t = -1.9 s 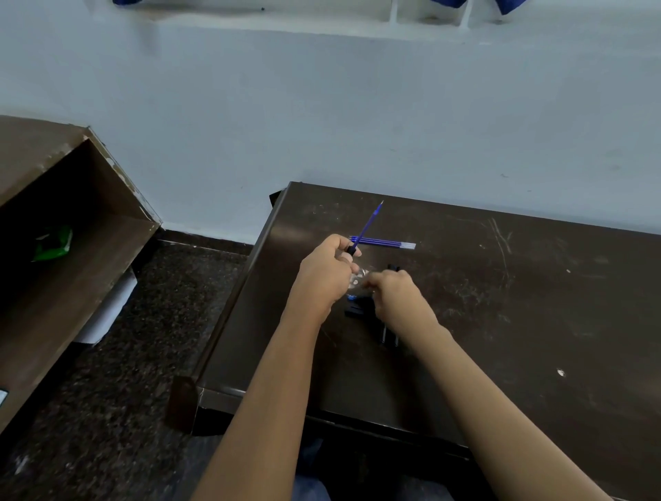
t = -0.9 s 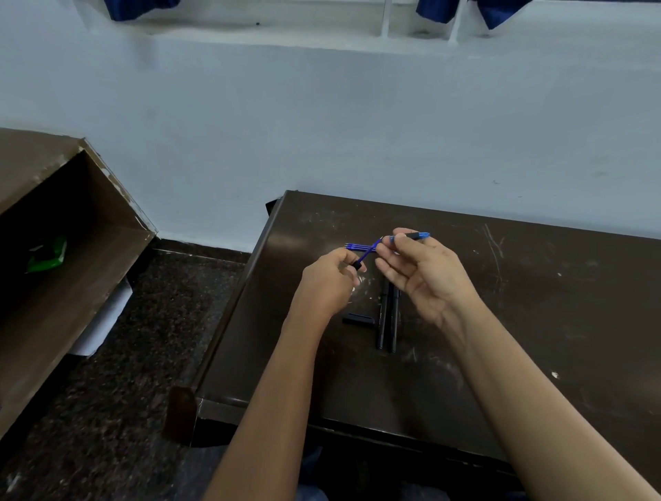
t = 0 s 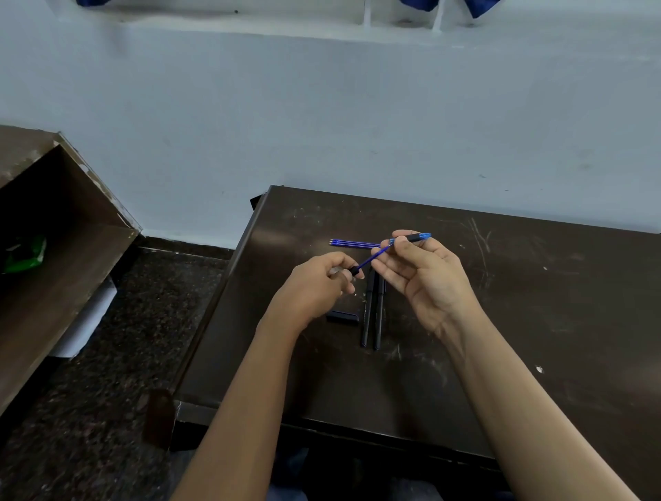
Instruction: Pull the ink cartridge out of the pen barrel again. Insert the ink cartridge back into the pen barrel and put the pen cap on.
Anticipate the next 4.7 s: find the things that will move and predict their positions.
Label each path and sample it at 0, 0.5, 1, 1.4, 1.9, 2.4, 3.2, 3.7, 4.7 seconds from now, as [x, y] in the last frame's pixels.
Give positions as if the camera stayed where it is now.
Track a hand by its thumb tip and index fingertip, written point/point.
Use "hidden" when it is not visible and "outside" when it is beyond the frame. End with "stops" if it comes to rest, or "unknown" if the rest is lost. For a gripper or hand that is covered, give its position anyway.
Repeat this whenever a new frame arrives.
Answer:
black pen grip with blue tip: [413, 238] [413, 238] [390, 248] [389, 248] stops
left hand: [349, 275]/[364, 275] [350, 272]/[364, 274] [355, 251]/[367, 278] [353, 250]/[362, 273] [353, 255]/[359, 273] [355, 252]/[361, 273] [353, 256]/[360, 276] [362, 263]/[361, 268] [360, 269]/[357, 271]
right hand: [394, 241]/[391, 235] [394, 243]/[390, 236] [377, 257]/[369, 252] [371, 259]/[364, 250] [364, 259]/[361, 258] [366, 255]/[364, 260] [364, 254]/[371, 266] [363, 254]/[370, 265] [361, 254]/[366, 270]

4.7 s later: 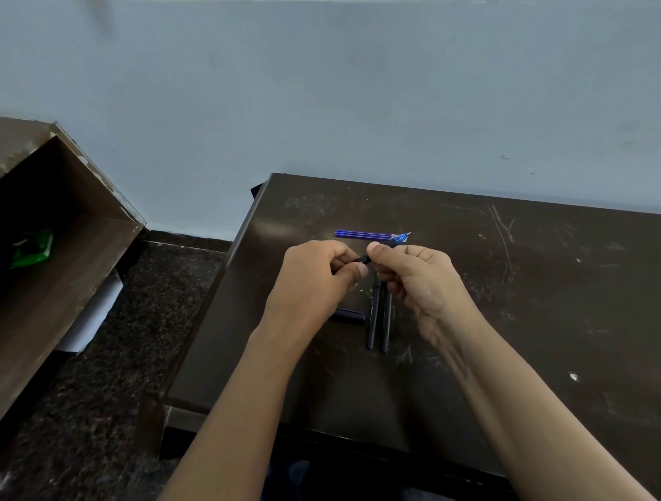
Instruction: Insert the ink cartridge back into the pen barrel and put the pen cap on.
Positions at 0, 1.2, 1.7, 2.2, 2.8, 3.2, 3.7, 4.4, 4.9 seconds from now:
black pen barrel: [362, 260] [332, 262] [349, 267] [367, 281] [360, 287] [369, 288] [333, 279] stops
black pen grip with blue tip: [393, 242] [354, 254] hidden hidden hidden hidden hidden hidden hidden
black pen cap: [350, 315] [401, 245] [374, 264] [393, 267] [366, 271] [372, 268] [334, 263] stops
black capped pen: [373, 312] [373, 312] [373, 312] [373, 312] [373, 312] [381, 299] [339, 291] stops
black capped pen: [387, 314] [387, 314] [387, 314] [387, 314] [390, 296] [389, 293] [350, 288] [346, 297] [346, 297]
left hand: [364, 261]/[361, 264] [325, 257]/[327, 257] [347, 261]/[351, 260] [362, 281]/[362, 279] [363, 287]/[352, 283] [371, 292]/[365, 274] [329, 284]/[324, 270] [323, 281]/[314, 269] [325, 275]/[316, 264]
right hand: [366, 245]/[371, 263] [407, 246]/[394, 234] [386, 263]/[370, 258] [393, 275]/[391, 234] [388, 297]/[394, 276] [385, 299]/[393, 272] [345, 294]/[355, 267] [369, 260]/[376, 242] [383, 232]/[371, 230]

